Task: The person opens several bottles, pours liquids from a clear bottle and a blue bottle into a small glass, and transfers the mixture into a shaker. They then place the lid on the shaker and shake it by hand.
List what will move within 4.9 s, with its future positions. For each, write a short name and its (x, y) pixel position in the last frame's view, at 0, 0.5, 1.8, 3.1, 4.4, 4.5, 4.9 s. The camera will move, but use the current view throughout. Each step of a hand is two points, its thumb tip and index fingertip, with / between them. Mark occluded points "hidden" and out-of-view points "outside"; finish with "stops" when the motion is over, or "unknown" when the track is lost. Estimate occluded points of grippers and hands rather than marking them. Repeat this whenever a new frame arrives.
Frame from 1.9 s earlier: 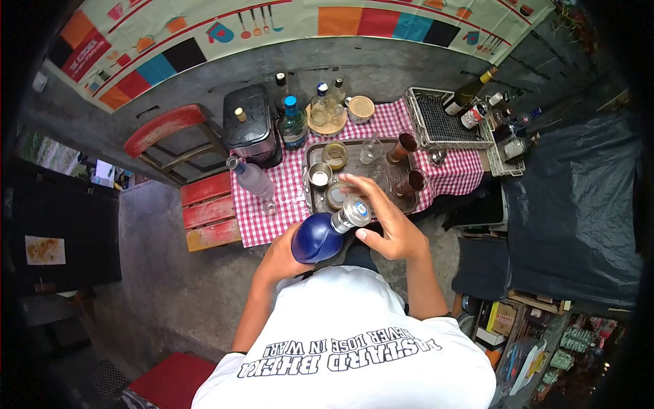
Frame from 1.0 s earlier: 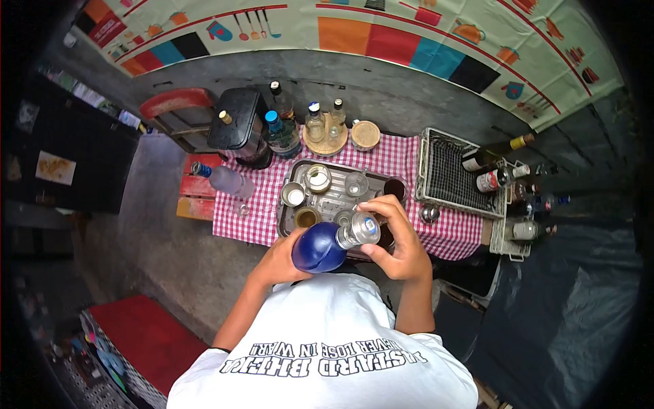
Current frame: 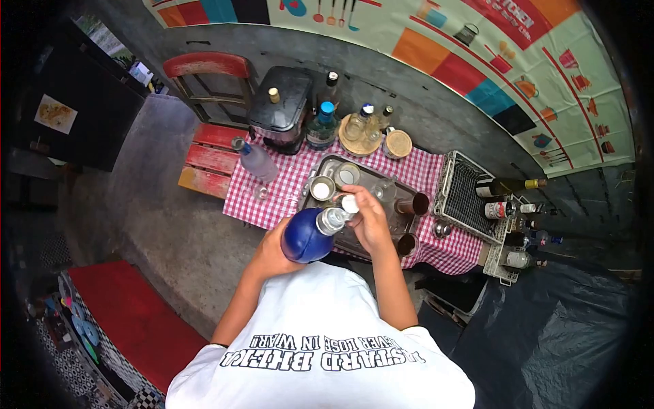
blue liquor bottle: (310, 233) (227, 211) (287, 220) (330, 244) (410, 273) (411, 274) (417, 278)
silver bottle cap: (349, 204) (279, 175) (288, 175) stops
small clear shot glass: (261, 191) (261, 191) (261, 191) (262, 195) (362, 251) (366, 254) (374, 261)
left hand: (309, 262)/(302, 218) (229, 237)/(219, 198) (275, 243)/(273, 195) (265, 202)/(261, 184) (363, 265)/(372, 238) (366, 267)/(375, 241) (372, 274)/(383, 248)
right hand: (362, 191)/(345, 189) (282, 180)/(282, 169) (250, 245)/(285, 203) (310, 263)/(346, 229) (413, 299)/(427, 256) (414, 300)/(428, 258) (420, 304)/(434, 261)

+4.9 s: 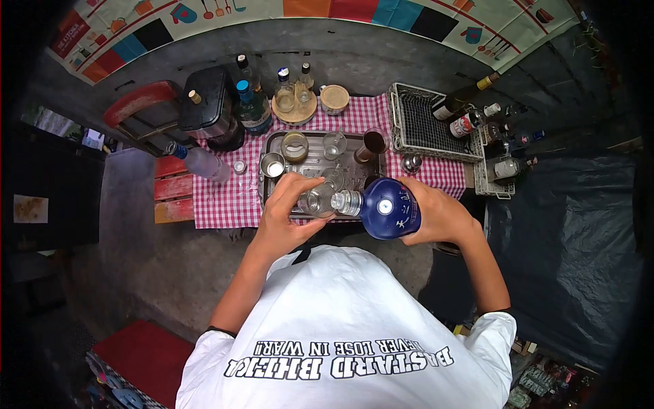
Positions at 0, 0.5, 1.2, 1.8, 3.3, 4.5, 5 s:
blue liquor bottle: (384, 208) (392, 212) (393, 214) (394, 214) (393, 211) (353, 204) (321, 201)
small clear shot glass: (321, 200) (325, 205) (322, 205) (328, 207) (328, 204) (285, 188) (245, 184)
left hand: (327, 217)/(322, 182) (334, 223)/(329, 187) (333, 224)/(327, 190) (337, 223)/(330, 190) (337, 220)/(331, 187) (292, 206)/(279, 170) (250, 194)/(243, 170)
right hand: (402, 236)/(395, 181) (411, 238)/(405, 185) (413, 238)/(409, 192) (417, 238)/(413, 192) (418, 237)/(414, 190) (361, 242)/(363, 183) (302, 228)/(327, 184)

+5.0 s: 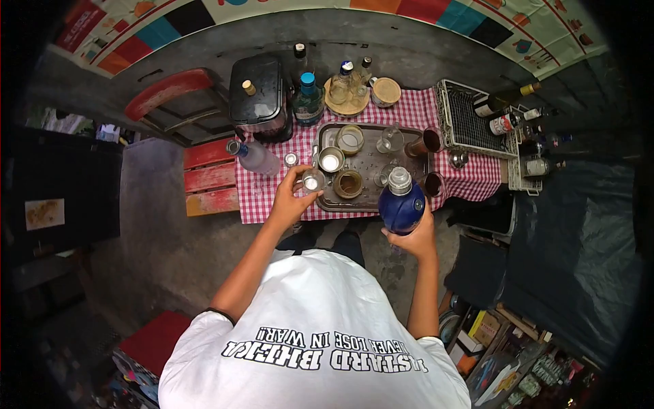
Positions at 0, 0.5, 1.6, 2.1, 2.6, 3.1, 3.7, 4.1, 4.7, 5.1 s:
blue liquor bottle: (402, 204) (392, 210) (394, 211) (394, 205) (425, 178) (465, 173) (474, 187) (463, 197) (424, 204) (407, 205)
small clear shot glass: (312, 182) (315, 168) (329, 159) (327, 158) (340, 160) (408, 167) (421, 182) (400, 192) (347, 191) (328, 190)
left hand: (322, 194)/(313, 169) (323, 177)/(317, 157) (330, 169)/(330, 148) (329, 167)/(327, 146) (354, 165)/(337, 143) (420, 184)/(405, 147) (430, 201)/(421, 162) (409, 210)/(398, 171) (354, 211)/(344, 169) (337, 209)/(326, 170)
right hand: (383, 231)/(408, 189) (372, 232)/(399, 200) (377, 231)/(402, 203) (378, 228)/(403, 195) (412, 208)/(430, 166) (472, 208)/(468, 154) (488, 215)/(482, 164) (479, 223)/(473, 172) (446, 237)/(438, 173) (428, 241)/(426, 179)

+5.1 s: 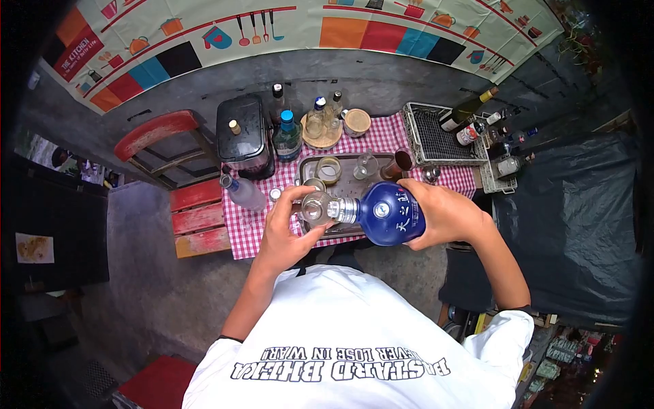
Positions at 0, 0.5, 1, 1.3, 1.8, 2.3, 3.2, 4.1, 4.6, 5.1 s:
blue liquor bottle: (386, 213) (373, 221) (361, 229) (359, 231) (360, 233) (360, 230) (357, 226) (356, 228) (356, 227) (377, 210)
small clear shot glass: (316, 209) (301, 214) (298, 216) (297, 218) (295, 220) (296, 217) (295, 213) (292, 214) (289, 210) (295, 199)
left hand: (325, 225)/(312, 191) (311, 229)/(299, 196) unknown

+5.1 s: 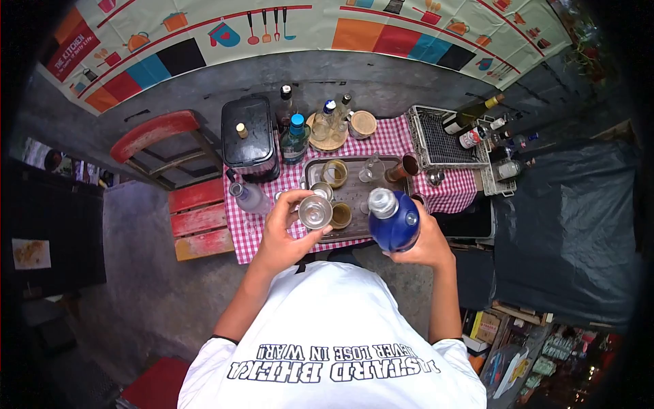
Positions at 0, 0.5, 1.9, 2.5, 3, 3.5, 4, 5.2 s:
blue liquor bottle: (393, 221) (429, 198) (449, 186) (413, 195) (309, 210) (262, 230) (255, 232) (253, 231)
small clear shot glass: (315, 213) (318, 211) (323, 175) (290, 241) (261, 242) (238, 257) (227, 260) (300, 223)
left hand: (328, 233)/(312, 196) (335, 218)/(315, 201) (340, 183)/(320, 167) (304, 243)/(284, 231) (266, 246)/(254, 233) (243, 262)/(233, 247) (234, 267)/(223, 251) (307, 229)/(295, 215)
right hand: (389, 257)/(397, 201) (409, 228)/(421, 184) (435, 215)/(439, 174) (404, 227)/(400, 185) (307, 237)/(310, 199) (264, 247)/(271, 213) (257, 249)/(261, 217) (357, 236)/(354, 223)

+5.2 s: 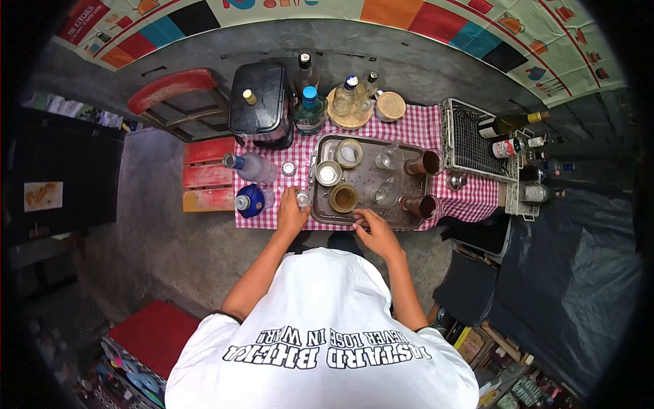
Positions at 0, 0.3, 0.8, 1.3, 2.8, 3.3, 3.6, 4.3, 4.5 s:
steel shaker cup: (328, 174) (328, 174) (328, 174) (328, 174) (327, 174) (328, 174) (328, 174) (332, 179) (350, 198)
steel shaker lid: (457, 180) (457, 180) (457, 180) (457, 180) (459, 202) (392, 211) (381, 204) (392, 196) (405, 205)
left hand: (307, 207)/(298, 190) (304, 197)/(292, 183) (299, 206)/(284, 186) (297, 223)/(282, 213) (321, 195)/(310, 168) (327, 194)/(318, 160) (330, 189)/(324, 156) (341, 198)/(334, 159) (363, 227)/(354, 174)
right hand: (355, 227)/(355, 212) (371, 223)/(370, 208) (381, 221)/(380, 206) (461, 206)/(469, 194) (465, 206)/(471, 198) (398, 214)/(407, 205) (386, 207)/(394, 199) (400, 202)/(406, 189) (415, 207)/(418, 189)

